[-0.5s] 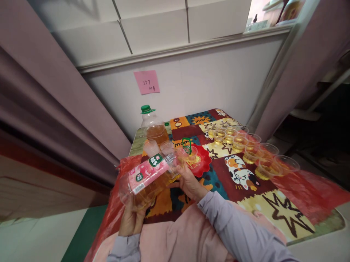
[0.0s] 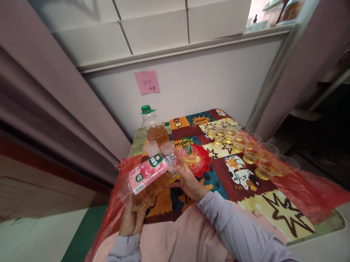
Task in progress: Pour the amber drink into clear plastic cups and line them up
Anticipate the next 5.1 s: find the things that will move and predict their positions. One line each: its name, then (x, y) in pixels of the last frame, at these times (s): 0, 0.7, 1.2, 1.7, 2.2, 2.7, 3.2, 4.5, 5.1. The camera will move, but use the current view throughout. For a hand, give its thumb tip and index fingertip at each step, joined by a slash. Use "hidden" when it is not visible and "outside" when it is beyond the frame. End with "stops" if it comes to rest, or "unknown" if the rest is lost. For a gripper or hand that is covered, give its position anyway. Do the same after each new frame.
large plastic bottle with pink label: (153, 175) (153, 175) (153, 176) (151, 179) (146, 178) (148, 177) stops
clear plastic cup: (191, 155) (191, 155) (191, 155) (191, 155) (191, 155) (191, 155) (190, 156) (226, 145) (226, 147)
right hand: (176, 165)/(175, 156) (176, 165)/(174, 157) (175, 166)/(175, 157) (169, 174)/(178, 156) (146, 195)/(162, 156) (194, 150)/(196, 144) (187, 157)/(192, 146) (223, 145)/(227, 137) (222, 141)/(225, 135)

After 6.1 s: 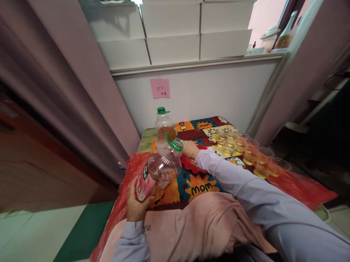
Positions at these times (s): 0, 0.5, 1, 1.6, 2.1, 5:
clear plastic cup: hidden (177, 145) (177, 139) (198, 155) (198, 154) (200, 152)
right hand: (178, 148)/(177, 149) (179, 148)/(177, 149) (180, 140)/(179, 142) (201, 155)/(200, 158) (201, 157)/(197, 150) (183, 160)/(179, 154)

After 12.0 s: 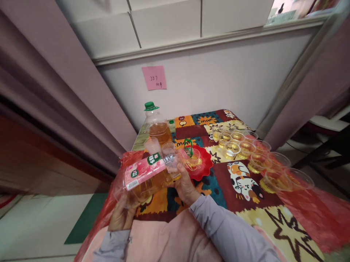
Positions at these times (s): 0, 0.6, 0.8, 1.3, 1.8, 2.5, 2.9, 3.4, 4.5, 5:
clear plastic cup: (194, 158) (194, 158) (194, 158) (194, 158) (194, 158) (194, 158) (194, 158) (194, 158) (213, 139) (241, 163)
right hand: (179, 163)/(170, 159) (179, 163)/(172, 158) (179, 163)/(171, 158) (175, 164)/(174, 157) (160, 184)/(170, 158) (157, 192)/(170, 155) (163, 193)/(170, 158) (195, 152)/(197, 144) (209, 147)/(212, 131) (239, 162)/(239, 146)

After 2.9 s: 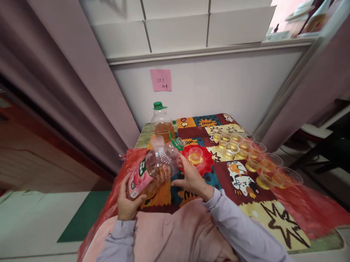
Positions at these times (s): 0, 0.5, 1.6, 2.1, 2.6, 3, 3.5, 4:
clear plastic cup: (195, 156) (195, 156) (215, 138) (240, 161) (240, 162) (240, 161) (241, 162) hidden
right hand: (169, 185)/(175, 155) (198, 150)/(200, 143) (212, 145)/(215, 131) (238, 160)/(238, 146) (238, 161)/(239, 147) (237, 161)/(240, 147) (237, 159)/(241, 148) (218, 150)/(217, 143)

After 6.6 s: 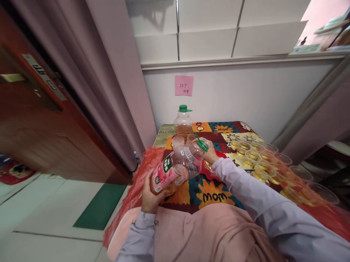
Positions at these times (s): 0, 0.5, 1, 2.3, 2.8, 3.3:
left hand: (169, 189)/(153, 169) (169, 187)/(153, 169) (168, 186)/(153, 169) (169, 187)/(153, 169) (164, 185)/(147, 166) (159, 175)/(158, 167)

